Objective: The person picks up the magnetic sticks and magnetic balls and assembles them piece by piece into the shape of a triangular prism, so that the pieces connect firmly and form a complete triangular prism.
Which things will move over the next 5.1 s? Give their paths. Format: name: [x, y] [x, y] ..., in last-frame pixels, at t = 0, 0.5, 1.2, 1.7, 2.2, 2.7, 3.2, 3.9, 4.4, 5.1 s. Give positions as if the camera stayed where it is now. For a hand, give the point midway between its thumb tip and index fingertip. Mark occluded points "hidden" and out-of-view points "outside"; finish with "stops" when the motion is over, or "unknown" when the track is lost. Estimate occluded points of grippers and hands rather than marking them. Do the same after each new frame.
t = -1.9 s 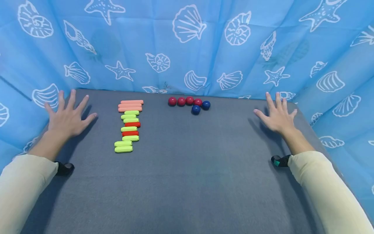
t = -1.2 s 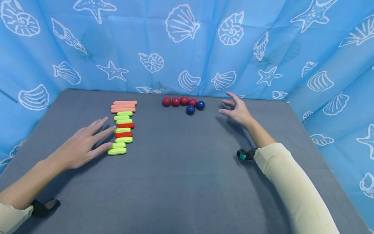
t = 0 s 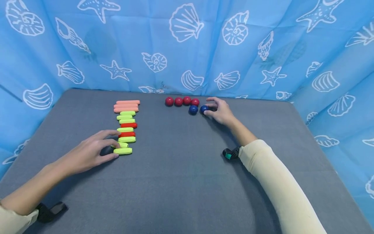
lime green magnetic stick: [123, 151] [156, 135] [185, 136] [188, 136] [188, 136] [188, 136] [188, 136] [188, 136] [188, 134] [192, 133]
blue magnetic ball: [204, 110] [207, 127] [200, 137] [200, 137] [200, 137] [200, 137] [200, 136] [200, 136] [200, 136] [201, 142]
red magnetic ball: [169, 101] [169, 101] [169, 101] [169, 101] [169, 101] [169, 101] [169, 108] [176, 135] [176, 131] [184, 126]
left hand: [122, 154] [155, 139] [185, 137] [187, 137] [173, 106] [173, 100] [173, 109] [180, 135] [180, 131] [155, 133]
right hand: [209, 106] [212, 124] [203, 134] [204, 134] [204, 134] [204, 134] [204, 134] [205, 134] [204, 133] [204, 137]

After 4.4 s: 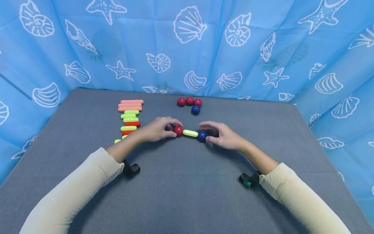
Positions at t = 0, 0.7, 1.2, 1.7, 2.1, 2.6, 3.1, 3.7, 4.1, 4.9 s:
blue magnetic ball: [202, 135] [203, 142] stops
red magnetic ball: [178, 131] [186, 125] [192, 123] stops
lime green magnetic stick: [117, 141] [117, 141] [125, 142] [127, 142] [163, 139] [187, 141] stops
lime green magnetic stick: [131, 137] [131, 137] [131, 137] [131, 137] [131, 137] [131, 137] [131, 137] [131, 138] [131, 138] [155, 133]
left hand: [183, 131] [158, 132] [123, 143] [128, 144] [164, 142] [189, 143] [190, 143] [146, 136] [130, 141] [154, 138]

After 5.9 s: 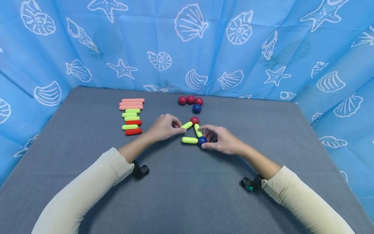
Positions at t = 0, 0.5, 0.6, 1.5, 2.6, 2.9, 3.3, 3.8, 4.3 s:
blue magnetic ball: [197, 109] [197, 109] [197, 109] [197, 108] [174, 131] [177, 138] stops
left hand: [188, 130] [187, 131] [186, 128] [199, 108] [178, 132] [180, 139] [180, 123] [184, 100] [186, 115]

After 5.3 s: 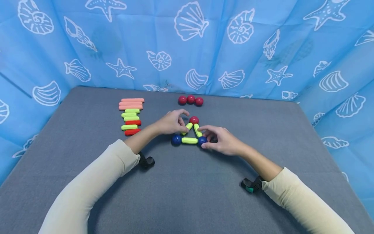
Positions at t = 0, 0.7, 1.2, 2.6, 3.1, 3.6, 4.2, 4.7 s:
red magnetic stick: [131, 132] [131, 132] [131, 132] [178, 113] [190, 112] stops
lime green magnetic stick: [129, 127] [129, 127] [129, 127] [129, 127] [129, 127] [129, 127] [130, 128] [138, 132]
left hand: [193, 124] [188, 138] [186, 135] [184, 111] [195, 111] [179, 114] [135, 126] [144, 129]

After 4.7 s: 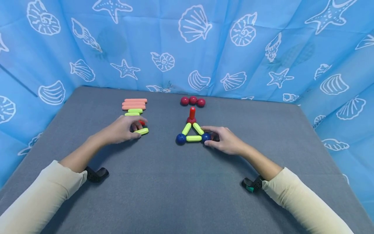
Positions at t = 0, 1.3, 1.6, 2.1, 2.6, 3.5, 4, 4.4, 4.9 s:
lime green magnetic stick: [141, 132] [183, 133] stops
red magnetic ball: [185, 101] [185, 101] [185, 101] [185, 101] [184, 100] [192, 104] [196, 105] stops
left hand: [147, 129] [184, 134] [183, 124] [186, 97] [188, 95] [195, 100] [198, 104] [192, 91] [199, 94]

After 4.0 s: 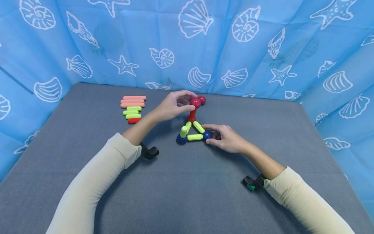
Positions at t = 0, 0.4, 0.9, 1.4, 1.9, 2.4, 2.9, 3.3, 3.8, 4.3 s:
red magnetic ball: [193, 97] [193, 97] [193, 97] [190, 98] [182, 94] [185, 121] stops
left hand: [198, 102] [192, 89] [199, 92] [196, 98] [188, 90] [190, 117] [189, 123] [170, 106] [132, 101] [128, 105]

